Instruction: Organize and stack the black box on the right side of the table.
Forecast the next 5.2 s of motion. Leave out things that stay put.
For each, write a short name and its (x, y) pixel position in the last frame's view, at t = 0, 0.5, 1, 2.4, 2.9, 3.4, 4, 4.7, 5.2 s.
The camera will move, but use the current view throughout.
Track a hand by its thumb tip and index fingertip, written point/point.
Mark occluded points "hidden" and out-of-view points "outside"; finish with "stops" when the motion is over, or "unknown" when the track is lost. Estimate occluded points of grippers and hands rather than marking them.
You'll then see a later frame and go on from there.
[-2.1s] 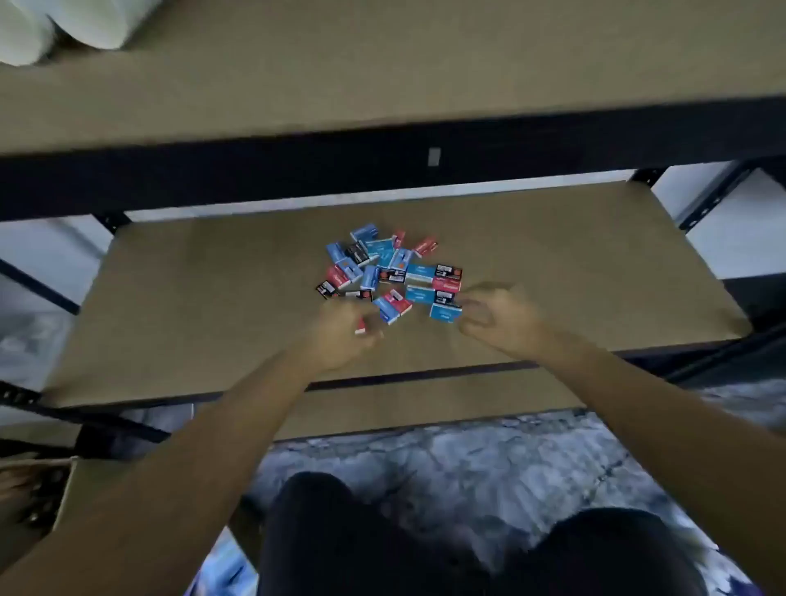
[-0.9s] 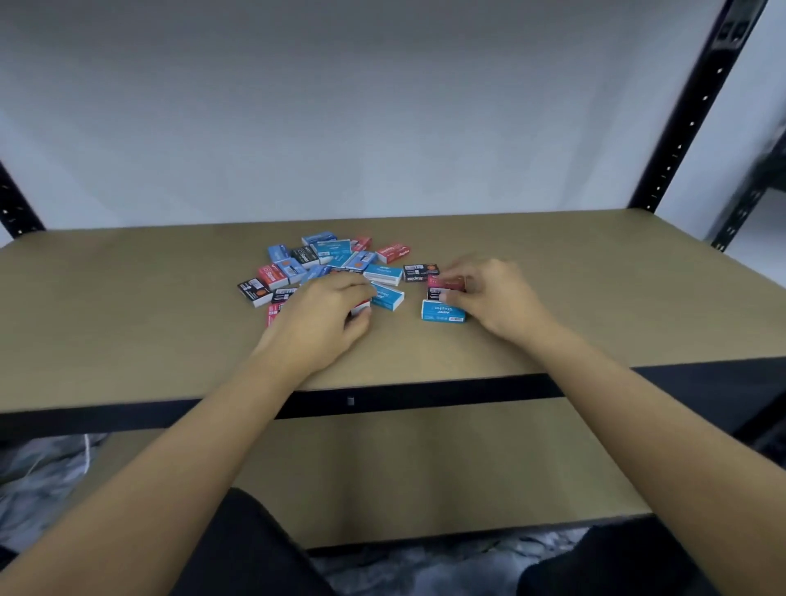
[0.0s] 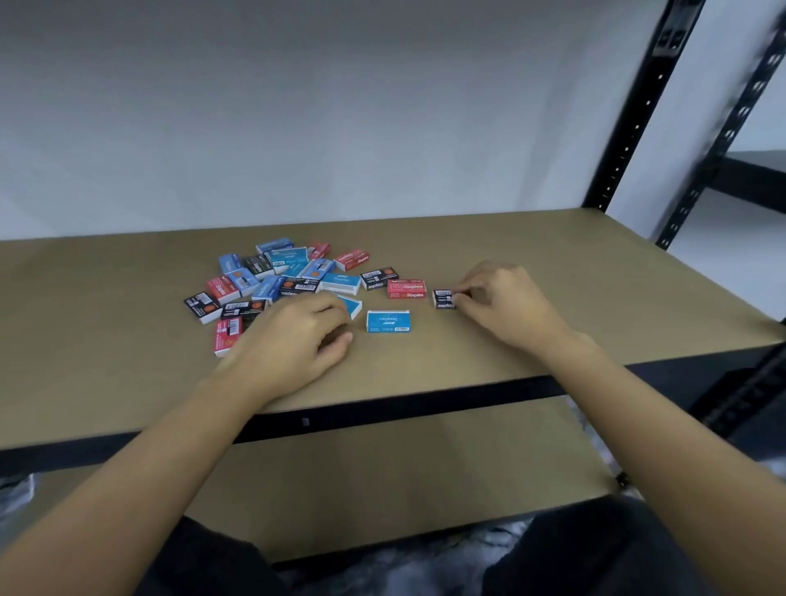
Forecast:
black staple box: (446, 299) (464, 286) (482, 274) stops
black staple box: (379, 278) (386, 275) (453, 272) (462, 263) stops
black staple box: (300, 285) (300, 285) (300, 285) (297, 293) (472, 301) (491, 288) (495, 282) stops
black staple box: (243, 308) (243, 308) (243, 308) (243, 308) (243, 308) (243, 308) (243, 308) (236, 308) (273, 280)
left hand: (349, 332)/(347, 326) (355, 315)/(361, 297) (354, 317)/(358, 297) (283, 351)/(293, 342) (421, 357)/(425, 342) (445, 343)/(445, 328) (306, 347)/(313, 336) (203, 353)/(212, 325) (227, 348)/(230, 325)
right hand: (458, 298)/(452, 298) (426, 275)/(395, 274) (468, 271)/(464, 273) (307, 291)/(309, 293) (483, 300)/(479, 298) (508, 293)/(497, 288) (350, 289)/(346, 284) (239, 314)/(242, 302) (269, 293)/(274, 279)

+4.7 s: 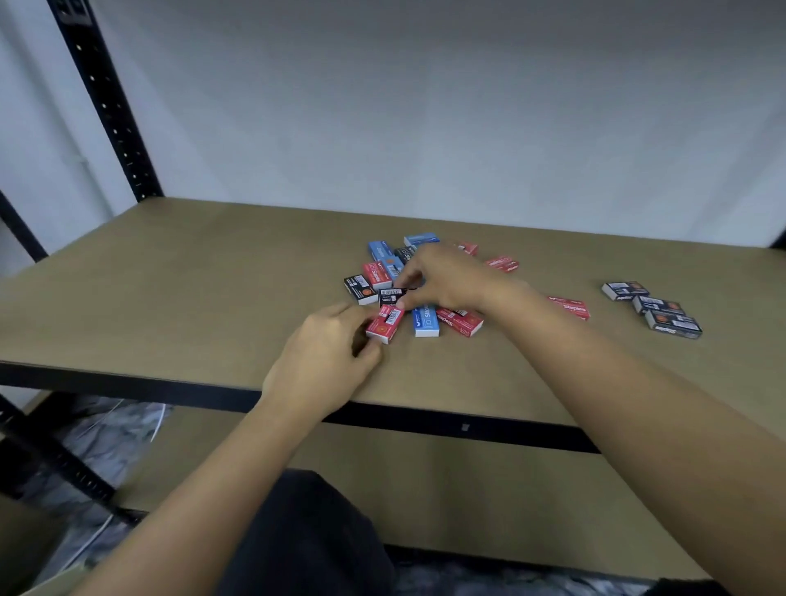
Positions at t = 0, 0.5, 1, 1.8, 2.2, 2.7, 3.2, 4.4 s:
black staple box: (393, 296) (441, 277) (675, 348) (677, 334) stops
black staple box: (361, 289) (361, 289) (361, 289) (361, 289) (358, 288) (363, 289) (489, 280) (725, 339)
left hand: (376, 336)/(380, 310) (398, 336)/(401, 314) (648, 389)/(646, 362) (477, 353)/(480, 336) (336, 332)/(338, 323) (331, 328)/(336, 320) (435, 338)/(439, 324) (570, 365)/(574, 346)
right hand: (398, 303)/(397, 291) (438, 289)/(442, 276) (669, 357)/(667, 336) (522, 293)/(518, 281) (370, 292)/(369, 290) (371, 298)/(368, 291) (499, 298)/(485, 273) (616, 298)/(605, 290)

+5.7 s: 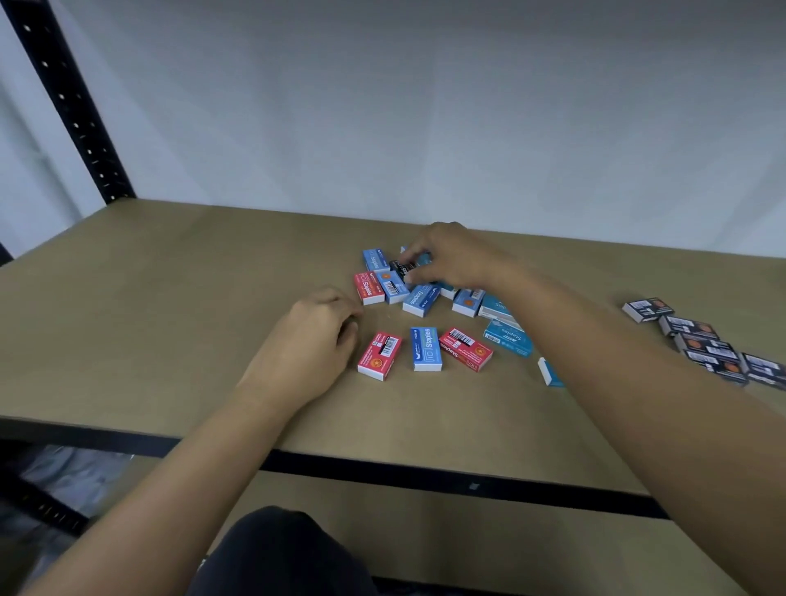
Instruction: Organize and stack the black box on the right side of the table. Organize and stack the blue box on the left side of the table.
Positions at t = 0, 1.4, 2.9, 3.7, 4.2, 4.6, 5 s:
black staple box: (407, 267) (629, 305) (763, 333) stops
teal-blue staple box: (550, 372) (550, 372) (550, 372) (438, 353) (218, 335) (207, 312) (203, 312)
left hand: (347, 322)/(360, 311) (541, 389)/(548, 377) (585, 428)/(593, 412) (444, 367)/(451, 332) (212, 348)/(222, 316) (195, 318)/(216, 296) (316, 325)/(328, 300)
right hand: (407, 276)/(398, 258) (636, 325)/(628, 302) (653, 406)/(640, 385) (533, 393)/(518, 380) (284, 333)/(288, 312) (286, 335)/(300, 317) (417, 303)/(402, 289)

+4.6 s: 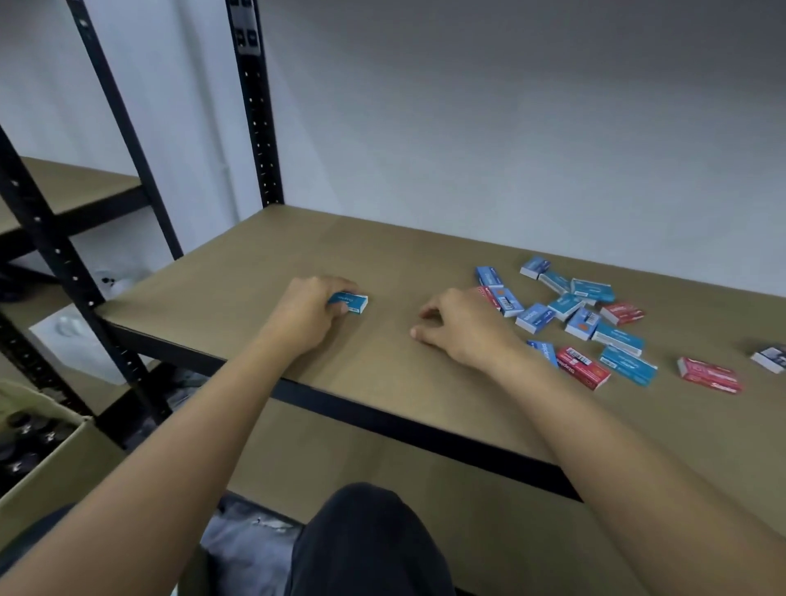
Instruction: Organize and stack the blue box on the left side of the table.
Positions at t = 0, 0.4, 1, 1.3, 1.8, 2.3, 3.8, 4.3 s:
teal-blue staple box: (628, 365) (628, 365) (628, 365) (628, 365) (628, 365) (628, 365) (628, 365) (656, 363)
dark blue staple box: (543, 351) (543, 351) (554, 356) (539, 355) (379, 335) (357, 326) (435, 294) (435, 294)
left hand: (341, 304)/(357, 289) (448, 323)/(461, 304) (579, 381)/(587, 335) (531, 377)/(563, 318) (378, 357)/(384, 306) (350, 336)/(341, 297) (598, 348)/(613, 325) (658, 369)/(672, 363)
right hand: (415, 329)/(423, 317) (544, 317)/(530, 302) (624, 412)/(607, 402) (612, 398)/(601, 394) (448, 344)/(440, 332) (425, 338)/(418, 344) (706, 398)/(693, 389) (713, 426)/(699, 416)

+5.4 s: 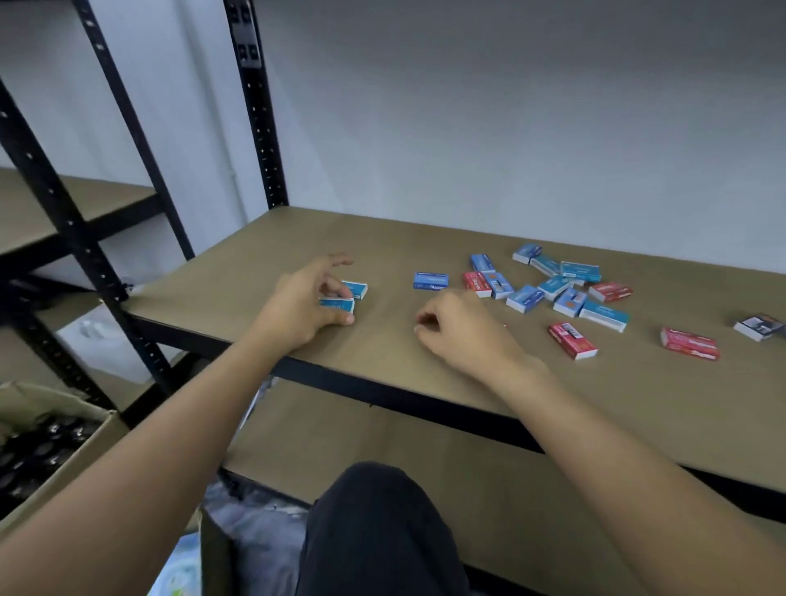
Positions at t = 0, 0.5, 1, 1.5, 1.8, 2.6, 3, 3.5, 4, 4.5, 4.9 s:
teal-blue staple box: (603, 316) (603, 316) (603, 316) (603, 316) (608, 314) (451, 276) (360, 268) (359, 276) stops
dark blue staple box: (524, 299) (524, 299) (524, 299) (524, 299) (524, 299) (524, 299) (524, 299) (524, 299) (524, 299) (535, 295) (546, 306)
left hand: (355, 321)/(353, 264) (346, 311)/(346, 293) (375, 304)/(378, 290) (574, 308)/(580, 293) (614, 326)/(622, 313) (454, 292)/(463, 270) (362, 279)/(365, 263) (354, 270)/(364, 269) (414, 261)/(419, 258) (543, 306)/(524, 296) (550, 303)/(553, 290)
right hand: (425, 324)/(421, 333) (427, 317)/(421, 326) (462, 321)/(460, 331) (645, 362)/(638, 371) (652, 367)/(645, 372) (537, 325)/(527, 325) (424, 320)/(426, 327) (425, 321)/(428, 333) (469, 311)/(464, 319) (621, 338)/(603, 341) (632, 353)/(595, 350)

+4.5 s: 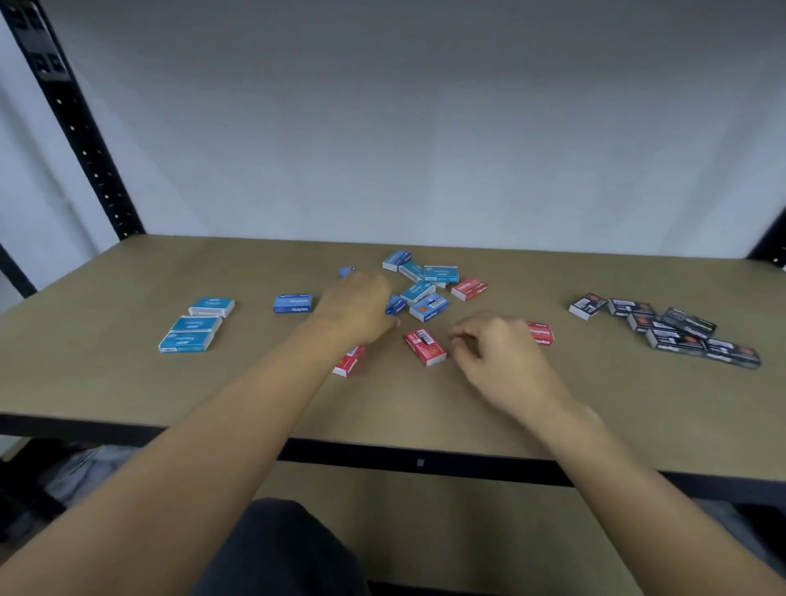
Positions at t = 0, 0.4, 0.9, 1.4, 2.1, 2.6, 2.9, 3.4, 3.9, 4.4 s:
dark blue staple box: (395, 304) (409, 313) (336, 316) (284, 328) (293, 318) stops
dark blue staple box: (429, 307) (429, 307) (429, 307) (429, 307) (429, 307) (450, 304) (444, 303) (450, 309) (444, 312) (369, 304)
left hand: (399, 315)/(382, 308) (405, 311)/(410, 297) (336, 331)/(348, 277) (274, 331)/(284, 320) (377, 311)/(385, 301) (449, 316)/(440, 309) (428, 289)/(433, 297) (430, 300)/(426, 315) (443, 320)/(441, 314) (362, 313)/(368, 288)
right hand: (463, 339)/(450, 343) (475, 352)/(447, 352) (405, 328)/(388, 330) (342, 358)/(330, 355) (444, 345)/(426, 346) (484, 350)/(469, 355) (481, 351)/(471, 359) (477, 353)/(468, 357) (484, 353)/(464, 353) (436, 333)/(411, 327)

